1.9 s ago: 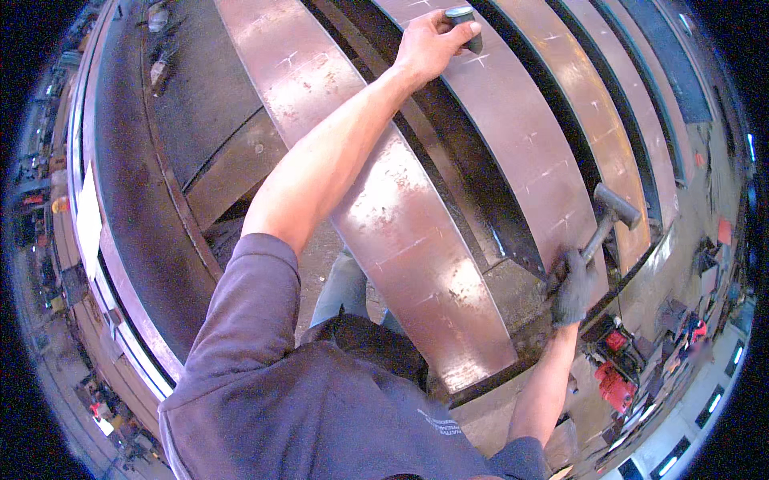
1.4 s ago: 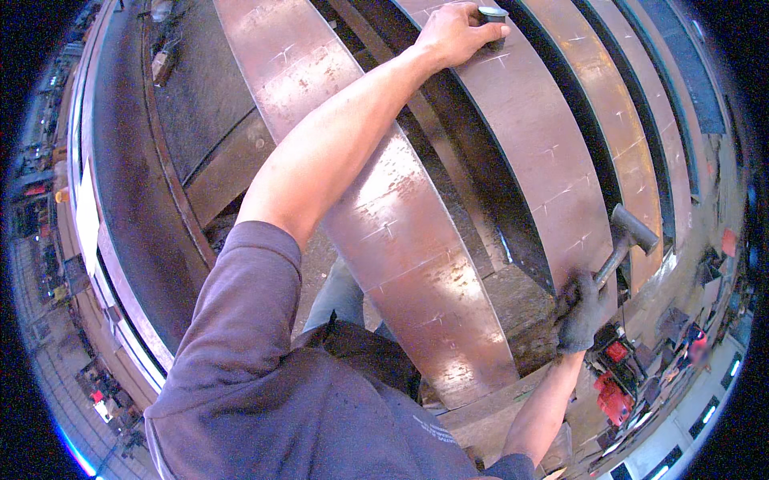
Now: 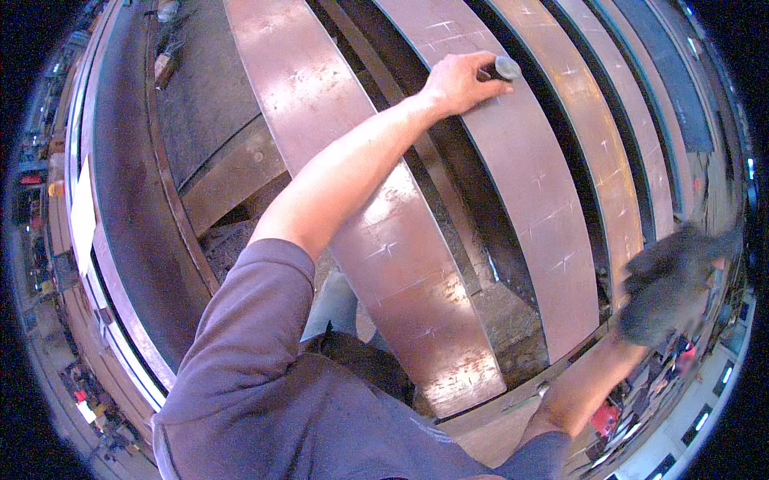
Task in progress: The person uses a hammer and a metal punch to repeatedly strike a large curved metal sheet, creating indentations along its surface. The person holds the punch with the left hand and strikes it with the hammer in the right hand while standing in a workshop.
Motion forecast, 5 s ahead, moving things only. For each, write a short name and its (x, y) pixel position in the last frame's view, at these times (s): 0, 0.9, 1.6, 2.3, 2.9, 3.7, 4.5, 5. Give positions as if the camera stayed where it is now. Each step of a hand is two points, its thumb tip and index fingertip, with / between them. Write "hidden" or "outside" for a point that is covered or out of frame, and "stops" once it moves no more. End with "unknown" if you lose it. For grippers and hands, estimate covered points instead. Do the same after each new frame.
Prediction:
steel club hammer: (711, 248) (564, 139) (561, 137) (561, 138) (561, 139) hidden (545, 96) (535, 91)
short metal punch: (499, 70) (453, 2) (482, 11) (487, 15) (487, 15) (498, 20) (436, 5) (429, 22)
left hand: (510, 91)/(498, 68) outside (491, 10)/(479, 10) (496, 16)/(480, 9) (496, 15)/(483, 8) (503, 34)/(497, 19) outside (436, 20)/(420, 16)
right hand: (671, 233)/(660, 230) (525, 164)/(523, 177) (522, 166)/(521, 181) (521, 170)/(520, 182) (522, 171)/(519, 183) (602, 53)/(606, 61) (510, 128)/(509, 142) (503, 124)/(501, 141)

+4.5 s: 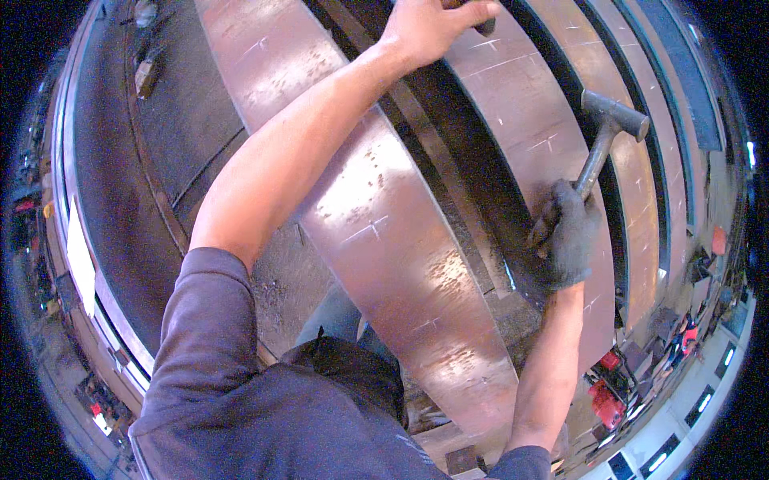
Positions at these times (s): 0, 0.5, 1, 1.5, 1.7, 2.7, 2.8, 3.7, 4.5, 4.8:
steel club hammer: (601, 146) (596, 146) (594, 144) (705, 167) (687, 161) (594, 145) (596, 150) stops
short metal punch: (483, 18) (472, 38) (472, 37) (484, 45) (488, 47) (486, 10) (488, 11) (508, 23) (503, 21) (502, 21)
left hand: (492, 5)/outside (483, 38)/(458, 26) (488, 40)/(461, 27) (499, 67)/(479, 38) (500, 71)/(480, 44) outside outside (519, 26)/(496, 16) (514, 24)/(491, 11) (513, 24)/(494, 10)
right hand: (560, 179)/(558, 194) (558, 179)/(552, 196) (556, 177)/(551, 192) (664, 146)/(657, 151) (671, 116)/(677, 103) (558, 175)/(556, 189) (560, 180)/(558, 194) stops

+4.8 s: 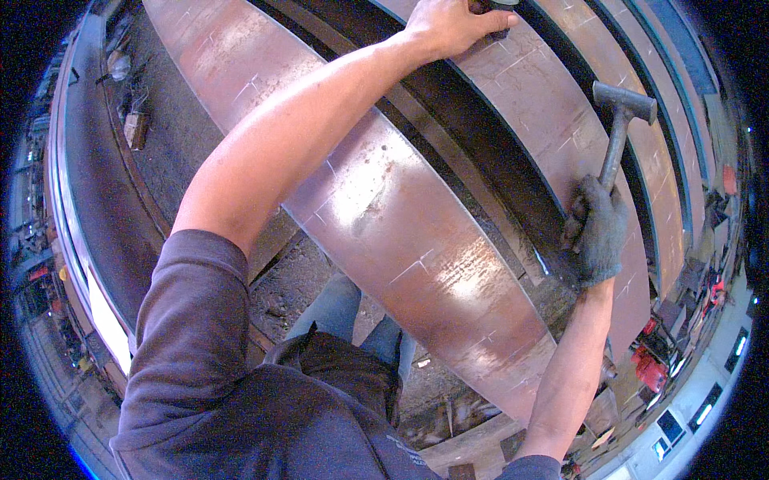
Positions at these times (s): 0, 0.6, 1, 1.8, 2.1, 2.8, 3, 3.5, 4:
steel club hammer: (616, 140) (618, 131) (619, 126) (623, 137) (624, 140) (623, 139) (624, 141) (589, 64) outside
short metal punch: (499, 14) (509, 23) (507, 11) outside outside outside outside outside outside
left hand: (513, 17)/(486, 3) (520, 45)/(503, 22) (524, 28)/(503, 12) outside outside outside outside outside outside
right hand: (588, 175)/(587, 186) (680, 77)/(672, 78) (582, 160)/(585, 171) (588, 176)/(588, 186) stops

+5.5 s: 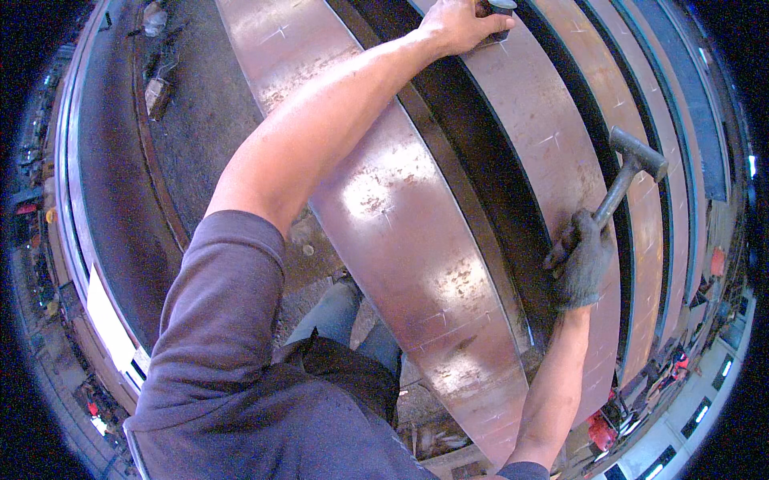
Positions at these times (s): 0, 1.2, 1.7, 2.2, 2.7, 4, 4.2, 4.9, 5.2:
steel club hammer: (624, 180) (621, 187) hidden (566, 103) (571, 102) (549, 90) (558, 87) (590, 157) (589, 139)
short metal punch: (499, 17) (497, 13) (514, 26) (486, 2) outside (182, 339) (162, 298) (160, 61) (160, 54)
left hand: (510, 20)/(491, 7) (514, 29)/(491, 13) (524, 43)/(509, 24) (508, 11)/(482, 5) outside (171, 340)/(180, 336) (150, 301)/(158, 297) (145, 57)/(169, 51) (146, 49)/(171, 44)

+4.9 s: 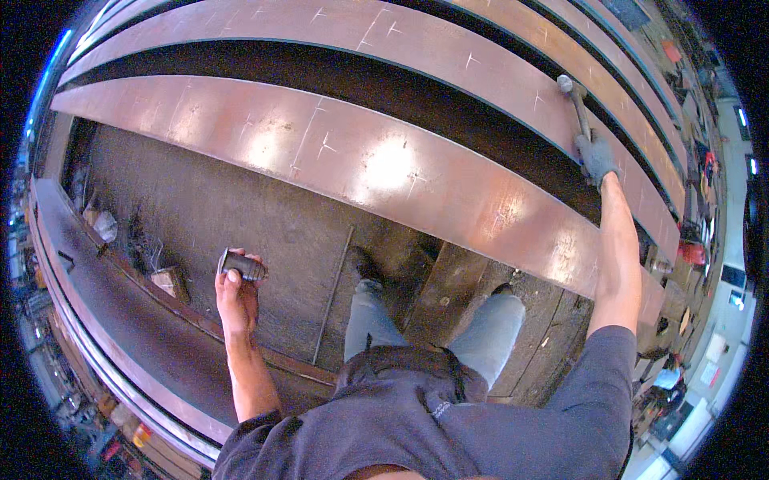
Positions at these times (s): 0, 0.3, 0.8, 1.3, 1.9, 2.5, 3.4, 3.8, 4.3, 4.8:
steel club hammer: (582, 113) (578, 106) (588, 106) (595, 111) (596, 112) (595, 111) (571, 73) (552, 49) (525, 49) (520, 46)
short metal punch: (243, 265) (241, 260) (325, 137) (459, 30) (455, 31) (455, 28) (471, 36) (456, 22) outside (372, 8)
left hand: (227, 274)/(235, 249) (226, 267)/(236, 242) (330, 139)/(327, 119) (464, 19)/(450, 19) (465, 29)/(446, 25) (465, 31)/(442, 24) (480, 50)/(469, 37) (472, 33)/(459, 24) outside (380, 1)/(368, 2)
right hand: (575, 135)/(581, 137) (572, 130)/(579, 135) (577, 120)/(578, 129) (582, 127)/(583, 133) (587, 133)/(587, 138) (585, 132)/(585, 138) (600, 19)/(598, 23) (528, 68)/(535, 83) (507, 67)/(511, 80) (506, 64)/(507, 76)

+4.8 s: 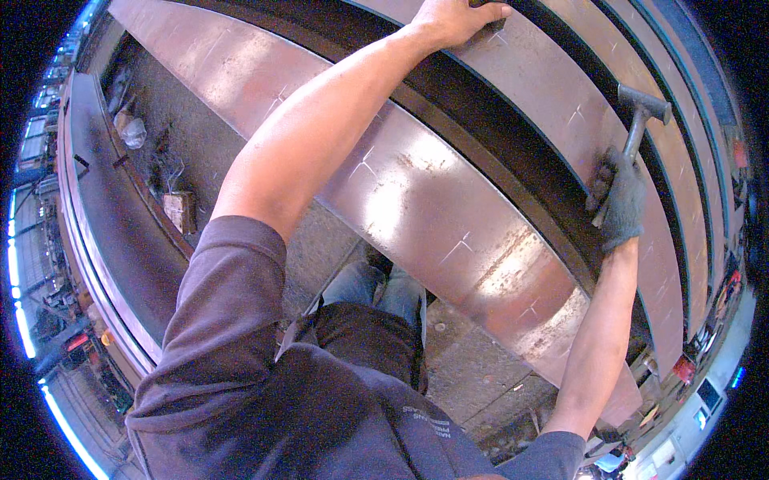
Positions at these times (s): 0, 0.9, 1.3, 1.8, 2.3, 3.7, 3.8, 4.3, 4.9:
steel club hammer: (634, 134) (636, 136) (620, 120) (596, 102) (600, 117) (600, 118) (599, 118) (596, 106) (593, 74)
short metal punch: (493, 14) (496, 5) (512, 22) outside outside outside outside outside outside
left hand: (506, 11)/(490, 5) (509, 18)/(497, 5) (520, 42)/(510, 21) (495, 5)/outside outside outside outside (506, 9)/outside (504, 9)/outside

